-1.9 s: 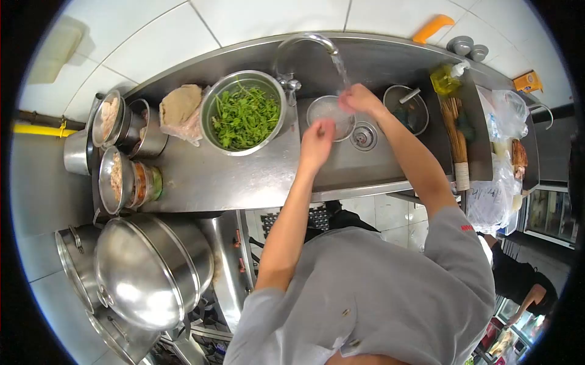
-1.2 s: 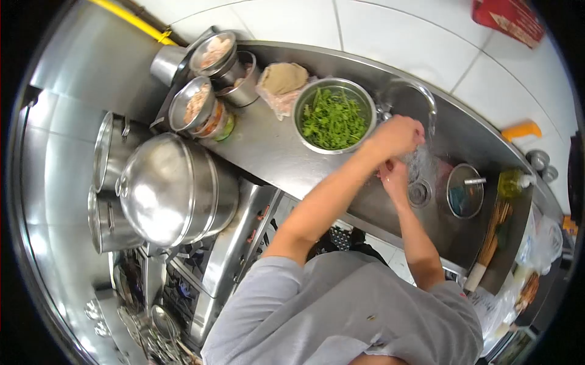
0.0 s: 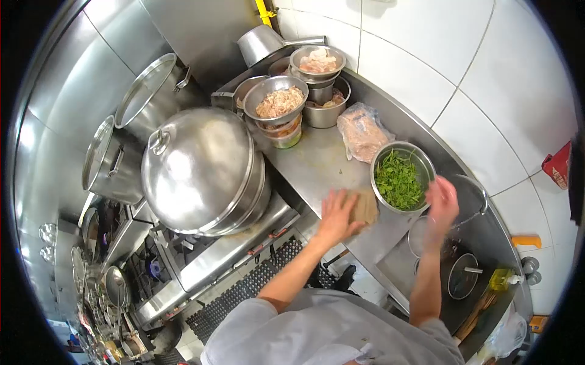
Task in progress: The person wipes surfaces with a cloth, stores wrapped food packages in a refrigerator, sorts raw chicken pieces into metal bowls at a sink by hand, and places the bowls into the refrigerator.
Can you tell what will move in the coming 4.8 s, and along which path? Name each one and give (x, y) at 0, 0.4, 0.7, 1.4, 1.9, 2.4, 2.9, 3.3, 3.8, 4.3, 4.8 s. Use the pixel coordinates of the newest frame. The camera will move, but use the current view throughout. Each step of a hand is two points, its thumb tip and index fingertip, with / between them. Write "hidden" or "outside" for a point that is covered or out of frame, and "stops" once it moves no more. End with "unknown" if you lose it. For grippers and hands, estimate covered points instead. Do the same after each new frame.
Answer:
metal bowl of raw chicken pieces: (317, 62) (317, 62) (320, 58) (425, 238) (449, 282) (457, 296) (441, 338) outside outside outside outside
raw chicken piece with skin: hidden hidden hidden (415, 249) (441, 284) (475, 300) (454, 352) outside outside outside outside
left hand: (361, 217)/(355, 194) (364, 220)/(362, 200) (363, 220)/(361, 201) (405, 239)/(404, 234) (434, 287)/(435, 284) (442, 299)/(443, 295) (429, 334)/(432, 330) outside outside outside outside
right hand: (434, 185)/(436, 177) (316, 79)/(326, 71) (328, 71)/(333, 67) (422, 282)/(427, 270) (454, 289)/(460, 280) (479, 312)/(485, 302) outside outside outside outside outside

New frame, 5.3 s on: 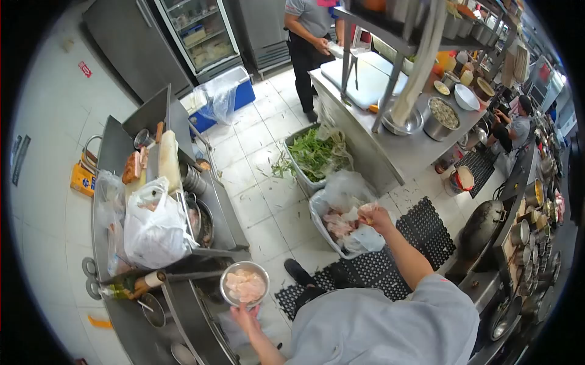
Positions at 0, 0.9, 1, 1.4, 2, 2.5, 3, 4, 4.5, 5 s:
metal bowl of raw chicken pieces: (245, 285) (228, 195) (229, 186) (239, 166) (237, 164) (235, 146) (218, 161) outside outside outside
raw chicken piece with skin: (367, 214) (322, 71) (328, 65) (333, 72) (329, 68) (329, 68) (329, 68) hidden hidden hidden
left hand: (243, 301)/(238, 301) (221, 205)/(219, 206) (222, 195)/(220, 197) (230, 173)/(228, 175) (228, 171)/(226, 172) (227, 153)/(225, 156) (215, 176)/(214, 177) outside outside outside
right hand: (364, 211)/(365, 209) (326, 66)/(328, 65) (330, 61)/(333, 61) (340, 69)/(341, 69) (332, 62)/(334, 62) (308, 125)/(308, 120) (250, 143)/(251, 147) (163, 364)/(162, 363) outside/(158, 364) outside

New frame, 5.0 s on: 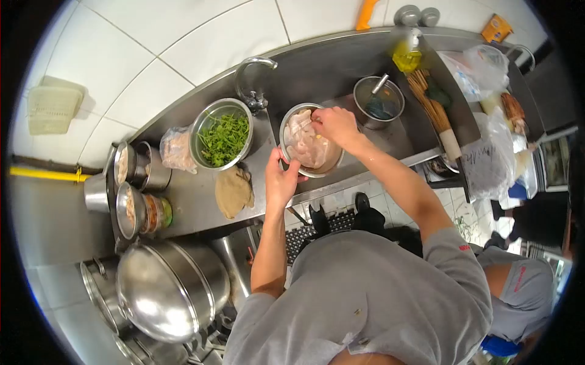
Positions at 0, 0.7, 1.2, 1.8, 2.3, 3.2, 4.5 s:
metal bowl of raw chicken pieces: (312, 140) (315, 145) (323, 142) (335, 140) (347, 138) (342, 140) (259, 205)
left hand: (297, 159)/(288, 162) (299, 164)/(291, 167) (306, 160)/(297, 162) (317, 158)/(309, 160) (331, 154)/(323, 156) (321, 153)/(317, 150) (249, 225)/(246, 221)
right hand: (317, 124)/(318, 121) (328, 142)/(330, 140) (353, 138)/(351, 136) (349, 124)/(347, 124) (349, 120)/(347, 120) (462, 262)/(468, 260) (256, 84)/(252, 104)

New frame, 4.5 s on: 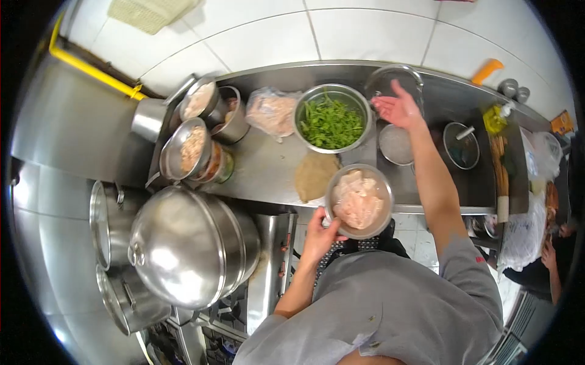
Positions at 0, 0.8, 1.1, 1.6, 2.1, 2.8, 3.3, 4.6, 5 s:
metal bowl of raw chicken pieces: (359, 201) (471, 172) (502, 231) (504, 334) (522, 334) hidden hidden hidden hidden
left hand: (341, 217)/(338, 212) (473, 166)/(464, 158) (487, 215)/(487, 212) (499, 315)/(500, 312) (517, 322)/(519, 321) (529, 323)/(529, 322) unknown
right hand: (388, 88)/(375, 103) (441, 147)/(450, 139) (470, 219)/(492, 199) (497, 323)/(501, 321) (509, 326)/(515, 322) unknown

